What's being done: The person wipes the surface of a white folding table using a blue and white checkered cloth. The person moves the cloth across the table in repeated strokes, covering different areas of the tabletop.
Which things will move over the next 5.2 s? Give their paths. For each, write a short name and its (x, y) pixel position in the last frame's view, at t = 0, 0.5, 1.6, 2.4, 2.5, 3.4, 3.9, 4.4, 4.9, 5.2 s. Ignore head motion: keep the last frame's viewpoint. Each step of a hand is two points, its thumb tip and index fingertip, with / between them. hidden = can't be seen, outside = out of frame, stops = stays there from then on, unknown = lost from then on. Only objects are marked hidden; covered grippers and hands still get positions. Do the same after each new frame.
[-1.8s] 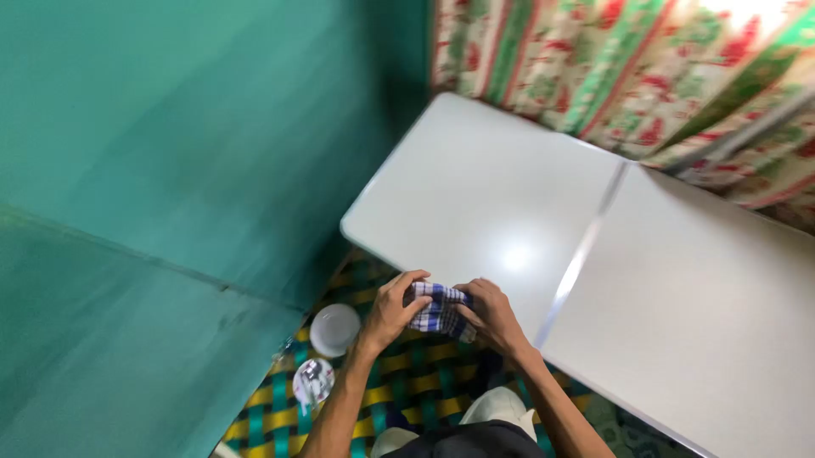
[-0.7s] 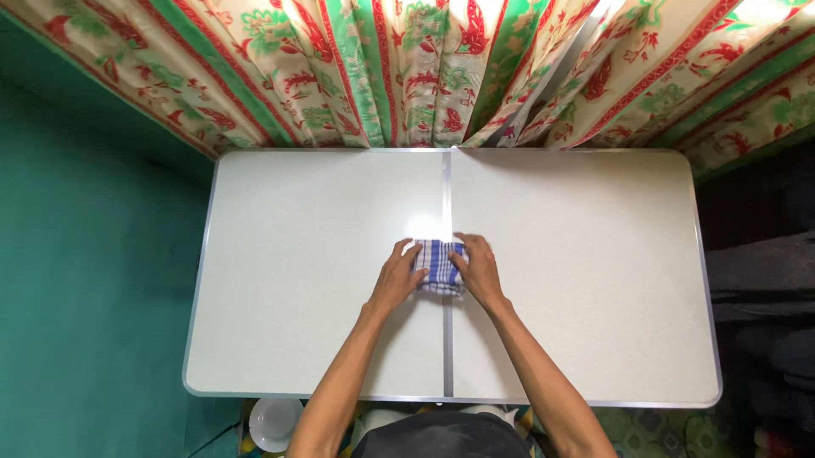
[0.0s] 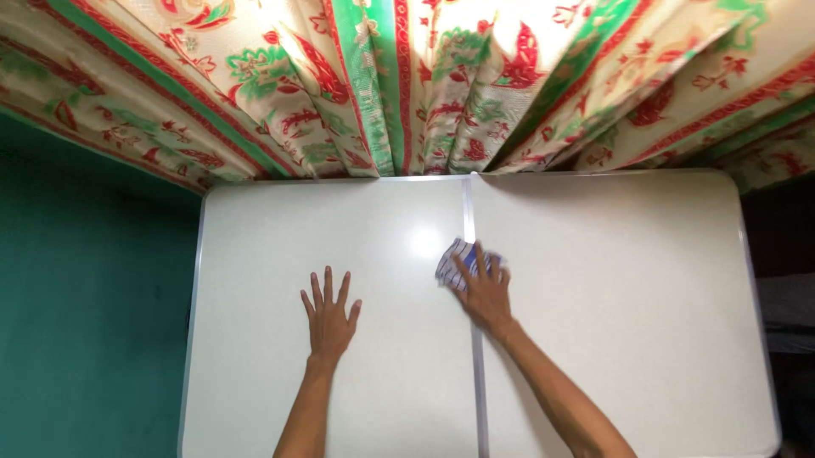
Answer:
blue and white checkered cloth: (469, 267) (417, 289) (448, 196) (432, 287) (466, 267) (454, 179) (440, 235) (293, 290) (294, 210) (268, 294)
left hand: (357, 302)/(347, 274) (352, 282)/(343, 253) (358, 280)/(350, 251) (362, 284)/(353, 256) (362, 284)/(354, 257) (356, 281)/(340, 252) (246, 304)/(233, 281) (216, 329)/(182, 305) (215, 332)/(179, 307) (210, 334)/(174, 308)
right hand: (449, 284)/(452, 254) (403, 307)/(400, 279) (422, 206)/(428, 182) (420, 301)/(408, 284) (455, 278)/(444, 259) (421, 187)/(431, 166) (429, 240)/(427, 216) (273, 313)/(263, 286) (270, 216)/(277, 190) (251, 313)/(243, 289)

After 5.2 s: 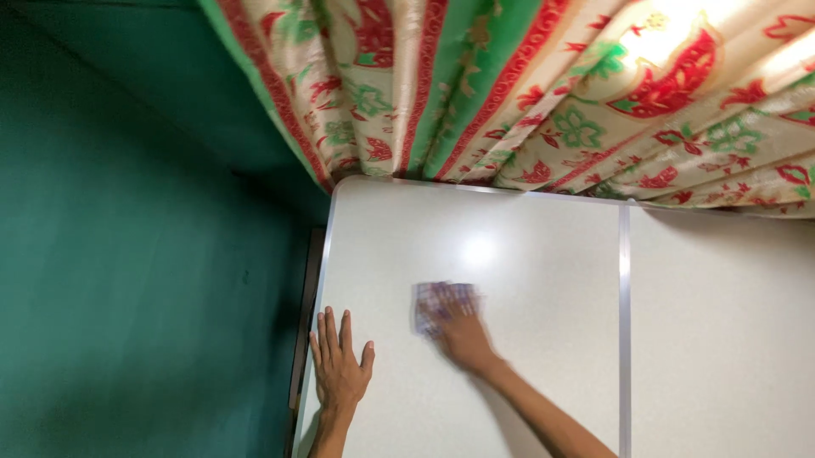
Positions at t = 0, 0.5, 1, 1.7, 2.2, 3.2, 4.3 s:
blue and white checkered cloth: (446, 308) (406, 237) (415, 212) (497, 276) (575, 357) (556, 318) (671, 233)
left hand: (371, 345)/(344, 312) (370, 346)/(344, 314) (375, 344)/(352, 311) (376, 345)/(352, 316) (381, 348)/(357, 317) (460, 329)/(441, 308) (488, 318)/(462, 287)
right hand: (426, 327)/(418, 300) (382, 250)/(387, 224) (388, 220)/(396, 193) (476, 280)/(480, 254) (547, 367)/(559, 336) (526, 336)/(526, 303) (649, 237)/(656, 212)

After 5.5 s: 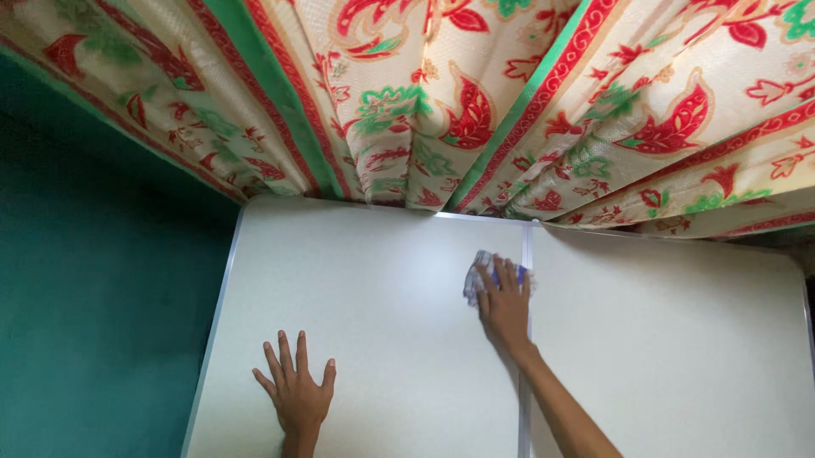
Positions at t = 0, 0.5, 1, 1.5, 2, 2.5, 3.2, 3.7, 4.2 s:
blue and white checkered cloth: (497, 280) (406, 335) (396, 283) (462, 258) (426, 313) (301, 342) (312, 289) (386, 250) (340, 305)
left hand: (334, 365)/(300, 336) (332, 367)/(298, 339) (327, 369)/(291, 344) (301, 363)/(275, 340) (269, 361)/(237, 331) (269, 366)/(234, 337) (266, 368)/(232, 339) (264, 367)/(229, 339) (260, 375)/(226, 344)
right hand: (478, 288)/(478, 263) (398, 354)/(379, 330) (368, 303)/(368, 274) (435, 260)/(447, 236) (407, 323)/(411, 296) (280, 366)/(271, 337) (289, 309)/(283, 278) (365, 258)/(370, 229) (327, 322)/(317, 294)

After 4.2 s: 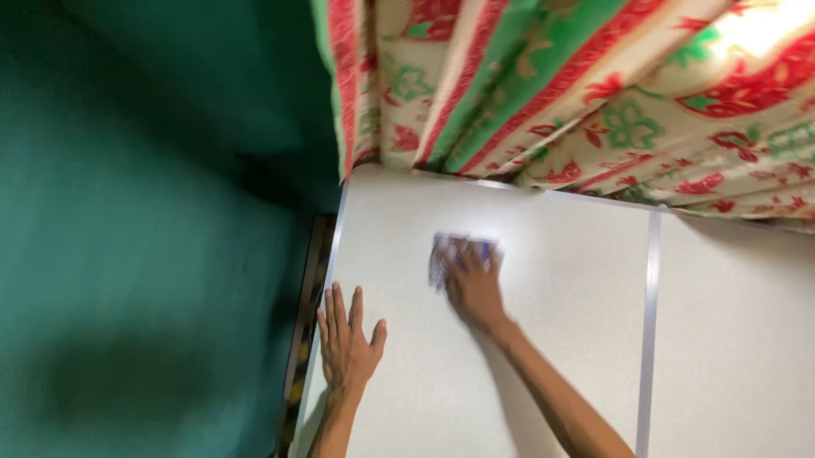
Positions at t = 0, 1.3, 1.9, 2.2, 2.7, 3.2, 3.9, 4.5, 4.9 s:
blue and white checkered cloth: (463, 261) (416, 320) (355, 424) (397, 287) (359, 431) outside outside outside (418, 379)
left hand: (383, 323)/(356, 287) (324, 428)/(305, 396) outside outside outside outside outside outside outside
right hand: (447, 278)/(441, 248) (401, 338)/(393, 311) (348, 451)/(329, 426) (373, 297)/(373, 270) (353, 452)/(329, 431) outside outside outside (396, 397)/(390, 369)

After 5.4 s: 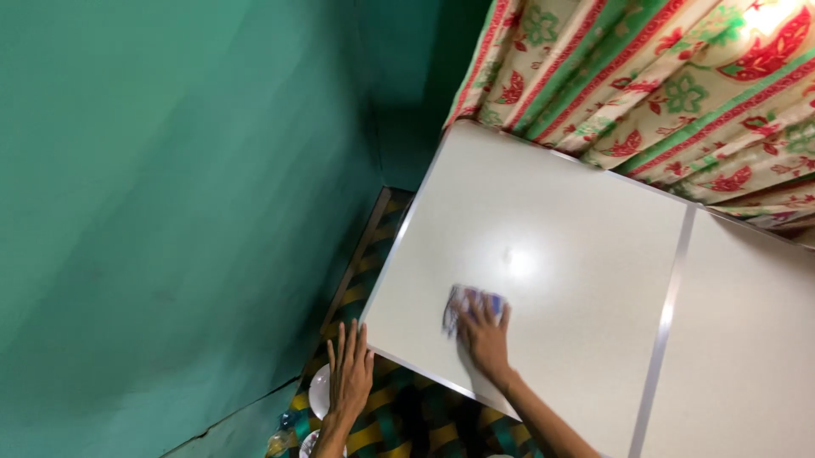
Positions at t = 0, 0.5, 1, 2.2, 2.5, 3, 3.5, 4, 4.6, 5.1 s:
blue and white checkered cloth: (474, 312) (390, 320) (391, 312) (625, 356) (564, 373) (676, 321) (725, 328) (653, 371) (605, 355) (605, 271)
left hand: (373, 354)/(363, 324) (357, 361)/(360, 334) (340, 379)/(338, 355) (432, 349)/(416, 317) (472, 321)/(441, 294) (489, 323)/(461, 298) (503, 313)/(473, 291) (504, 314)/(477, 292) (497, 315)/(476, 296) (487, 320)/(465, 301)
right hand: (456, 325)/(455, 300) (375, 342)/(365, 309) (368, 337)/(363, 303) (594, 349)/(615, 328) (537, 383)/(537, 354) (643, 327)/(654, 300) (701, 338)/(705, 310) (637, 380)/(627, 356) (592, 373)/(579, 350) (582, 279)/(581, 257)

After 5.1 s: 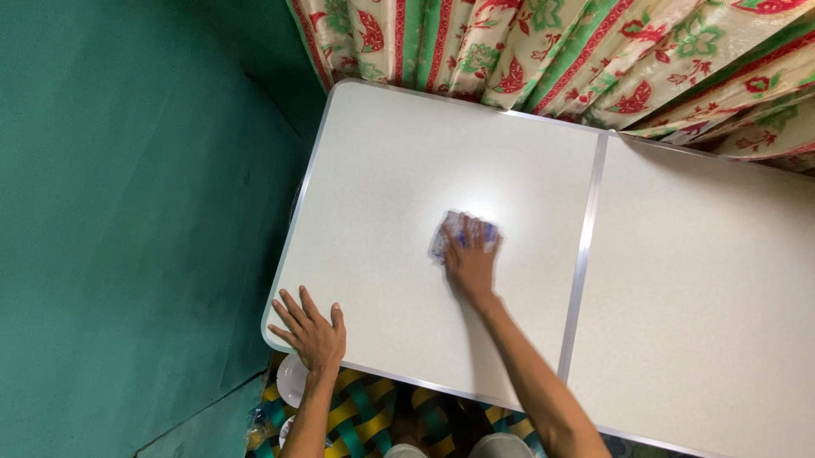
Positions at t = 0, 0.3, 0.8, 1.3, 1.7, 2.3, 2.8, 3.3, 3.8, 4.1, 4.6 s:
blue and white checkered cloth: (465, 239) (435, 329) (393, 329) (438, 248) (442, 279) (368, 315) (361, 250) (441, 170) (383, 211) (374, 142) (386, 137)
left hand: (335, 306)/(302, 288) (323, 316)/(288, 293) (284, 310)/(260, 280) (281, 310)/(259, 280) (284, 310)/(263, 279) (268, 301)/(263, 274) (270, 288)/(257, 266) (293, 287)/(259, 256) (297, 287)/(263, 255) stops
right hand: (442, 250)/(440, 226) (422, 347)/(410, 323) (372, 346)/(364, 321) (411, 253)/(422, 235) (422, 288)/(428, 273) (350, 337)/(343, 320) (340, 270)/(341, 254) (419, 175)/(430, 151) (368, 225)/(366, 199) (351, 156)/(351, 137) (366, 151)/(364, 121)

